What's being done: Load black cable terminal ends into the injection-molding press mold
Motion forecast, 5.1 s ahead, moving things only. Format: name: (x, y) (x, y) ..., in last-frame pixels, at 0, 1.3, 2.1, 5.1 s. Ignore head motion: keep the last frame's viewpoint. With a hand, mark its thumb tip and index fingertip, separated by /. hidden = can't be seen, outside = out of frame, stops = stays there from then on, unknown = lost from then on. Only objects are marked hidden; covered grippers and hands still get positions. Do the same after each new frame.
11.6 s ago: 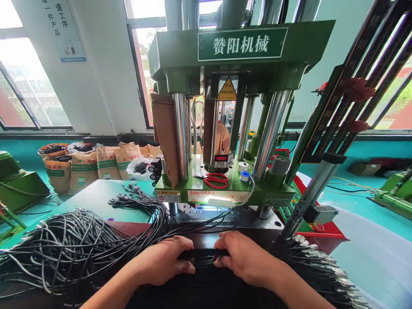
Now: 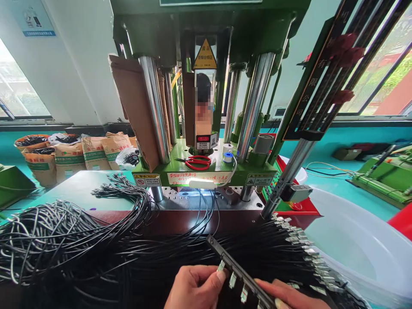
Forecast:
bunch of black cables with terminals: (205, 219) (203, 208) (203, 211) (201, 202)
bunch of black cables with terminals: (237, 293) (265, 260) hidden (209, 222)
metal terminal holder bar: hidden (266, 231) hidden (205, 200)
left hand: (232, 268)/(237, 293) (209, 202)/(203, 201) (209, 201)/(213, 202) (207, 196)/(211, 198)

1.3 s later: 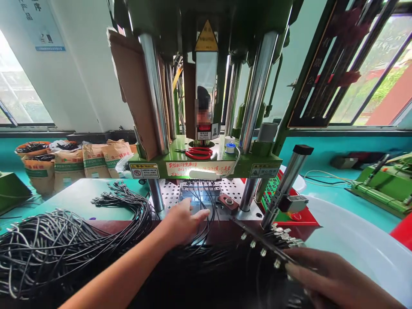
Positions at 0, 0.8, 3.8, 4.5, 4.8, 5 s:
bunch of black cables with terminals: (266, 273) hidden (211, 233) stops
metal terminal holder bar: (265, 243) hidden (207, 212) stops
metal terminal holder bar: (201, 188) (201, 188) hidden hidden hidden (187, 205)
left hand: (210, 213)/(204, 212) (210, 211)/(214, 212) (208, 207)/(212, 208) unknown
right hand: (283, 256)/(276, 252) (215, 226)/(220, 230) unknown

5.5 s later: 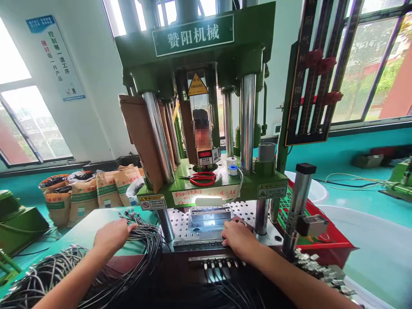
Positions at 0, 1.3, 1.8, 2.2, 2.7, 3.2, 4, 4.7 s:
bunch of black cables with terminals: (227, 283) (224, 244) (219, 249) (207, 231) (216, 255) (223, 246) (224, 247) (224, 249)
metal terminal holder bar: (216, 257) (208, 210) hidden hidden hidden hidden hidden hidden
right hand: (222, 240)/(226, 240) (221, 198)/(221, 194) (214, 215)/(214, 212) (206, 215)/(207, 211) (205, 216)/(206, 213) (219, 212)/(221, 210) (222, 213)/(224, 214) (219, 214)/(221, 213)

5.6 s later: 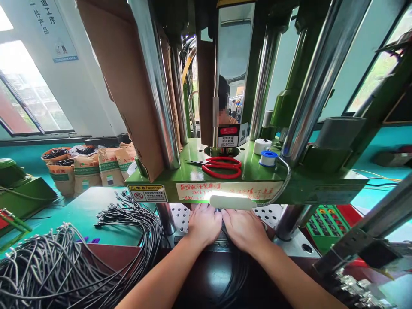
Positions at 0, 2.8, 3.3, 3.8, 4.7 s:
bunch of black cables with terminals: (237, 266) (234, 253) (234, 253) (234, 253) (201, 259)

